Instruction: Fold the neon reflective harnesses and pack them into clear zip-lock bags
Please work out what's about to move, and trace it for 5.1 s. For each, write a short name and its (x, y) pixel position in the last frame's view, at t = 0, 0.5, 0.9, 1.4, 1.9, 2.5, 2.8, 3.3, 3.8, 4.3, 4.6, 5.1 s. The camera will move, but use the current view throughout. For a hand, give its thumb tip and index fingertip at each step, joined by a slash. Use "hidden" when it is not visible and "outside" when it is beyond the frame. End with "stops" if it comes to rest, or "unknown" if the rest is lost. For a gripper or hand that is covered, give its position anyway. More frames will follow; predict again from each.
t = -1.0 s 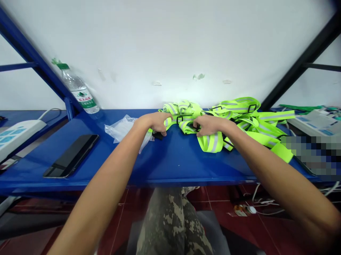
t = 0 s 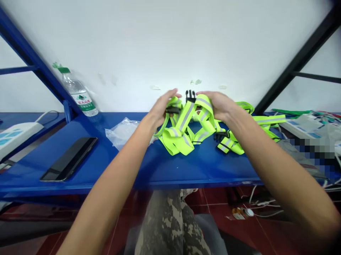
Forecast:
neon yellow reflective harness: (185, 126) (183, 126) (181, 129) (183, 128) (194, 118) (182, 129) (183, 128) (183, 130) (184, 130) (187, 127) (189, 126) (191, 114)
left hand: (181, 90)/(181, 98) (180, 103)/(177, 108) (183, 100)/(176, 108) (181, 110)/(182, 104) (176, 100)/(165, 91) (178, 113)/(169, 108) (177, 113)/(167, 107) (180, 115)/(172, 108) (187, 117)/(177, 111) (176, 116)/(168, 112) (178, 110)/(179, 98) (175, 95)/(171, 90)
right hand: (194, 97)/(191, 101) (207, 111)/(202, 101) (185, 121)/(181, 102) (189, 101)/(191, 103) (226, 66)/(223, 71) (191, 112)/(194, 113) (193, 112)/(196, 113) (193, 112)/(196, 113) (192, 111)/(196, 114) (198, 107)/(201, 108) (199, 105)/(201, 105) (221, 104)/(224, 101)

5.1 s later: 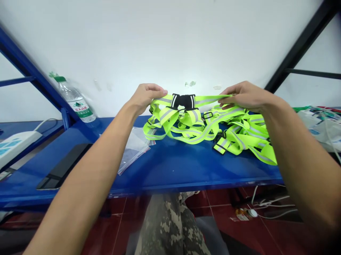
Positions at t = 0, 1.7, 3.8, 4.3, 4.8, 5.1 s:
neon yellow reflective harness: (185, 117) (181, 132) (164, 115) (164, 114) (176, 119) (174, 119)
left hand: (168, 98)/(163, 94) (158, 82)/(158, 79) unknown
right hand: (215, 106)/(218, 102) (197, 119)/(197, 111) (169, 116)/(169, 109) (201, 97)/(207, 93) (191, 79)/(192, 83) (186, 117)/(188, 110)

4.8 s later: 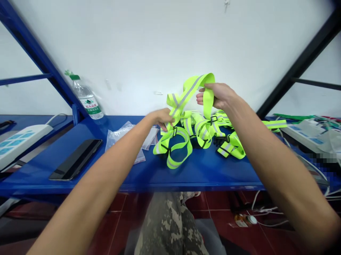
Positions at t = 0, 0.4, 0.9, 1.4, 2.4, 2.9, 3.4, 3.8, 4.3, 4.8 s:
neon yellow reflective harness: (182, 120) (180, 121) (176, 128) (177, 118) (193, 111) (194, 114) (197, 106) (190, 114) (186, 125) (181, 128)
left hand: (178, 127)/(176, 122) (159, 97)/(158, 94) (166, 130)/(158, 107) (160, 87)/(153, 80) (171, 112)/(170, 111) (175, 126)/(179, 117) (164, 112)/(165, 104) (168, 122)/(166, 104) (191, 116)/(186, 116) (190, 113)/(183, 118)
right hand: (199, 83)/(199, 88) (192, 120)/(194, 112) (185, 139)/(186, 135) (188, 123)/(187, 122) (244, 71)/(242, 75) (241, 83)/(238, 79) (267, 61)/(249, 59) (233, 76)/(228, 81) (196, 111)/(196, 114) (199, 136)/(200, 137)

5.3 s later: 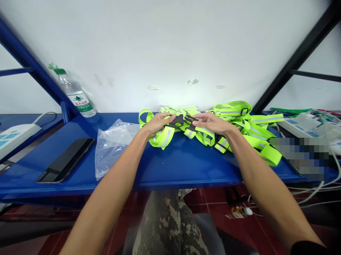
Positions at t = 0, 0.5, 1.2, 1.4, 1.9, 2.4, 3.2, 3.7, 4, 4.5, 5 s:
neon yellow reflective harness: (176, 127) (177, 132) (178, 134) (176, 131) (178, 119) (177, 114) (182, 122) (189, 104) (195, 103) (193, 105) (189, 44)
left hand: (178, 117)/(176, 120) (180, 124)/(176, 127) (182, 125)/(178, 129) (170, 124)/(165, 123) (150, 111)/(141, 110) (157, 76)/(148, 67) (180, 82)/(169, 74) (193, 117)/(184, 85) (175, 111)/(178, 94) (159, 87)/(159, 84) outside
right hand: (191, 124)/(187, 121) (190, 131)/(189, 128) (190, 134)/(192, 129) (203, 136)/(215, 131) (218, 112)/(235, 113) (213, 118)/(213, 109) (175, 106)/(187, 108) (206, 85)/(210, 81) (223, 82)/(231, 79) (234, 89)/(243, 86) (248, 44)/(256, 39)

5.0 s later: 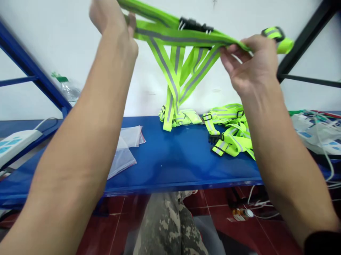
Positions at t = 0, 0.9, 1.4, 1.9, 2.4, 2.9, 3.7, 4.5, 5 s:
neon yellow reflective harness: (184, 53) (196, 120) (195, 115) (200, 37) (183, 123) (182, 124) (182, 126) (181, 126) (180, 125)
left hand: (105, 7)/(116, 3) (194, 139)/(187, 108) (186, 129)/(189, 116) (159, 43)/(167, 6) (187, 144)/(174, 123) (191, 144)/(188, 139) (177, 132)/(180, 132) (180, 145)/(183, 143) (179, 145)/(179, 143)
right hand: (238, 54)/(244, 50) (206, 89)/(215, 92) (239, 73)/(253, 62) (266, 26)/(276, 23) (204, 125)/(206, 124) (201, 136)/(202, 132) (195, 138)/(190, 130) (191, 142)/(186, 142) (183, 149)/(178, 141)

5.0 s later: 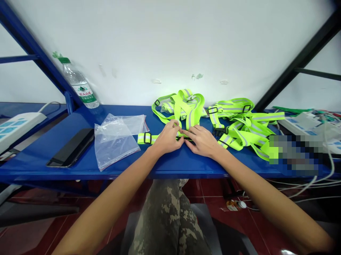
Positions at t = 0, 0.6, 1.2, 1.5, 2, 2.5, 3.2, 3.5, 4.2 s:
left hand: (182, 136)/(182, 134) (158, 146)/(166, 122) (162, 127)/(158, 116) (191, 123)/(183, 112) (186, 133)/(191, 128) (181, 138)/(189, 134) (187, 142)/(182, 130) (185, 139)/(183, 128) (191, 144)/(183, 129)
right hand: (186, 140)/(181, 132) (186, 141)/(179, 135) (186, 141)/(175, 135) (186, 141)/(180, 140) (189, 140)/(183, 140) (193, 138)/(189, 133) (192, 139)/(189, 138) stops

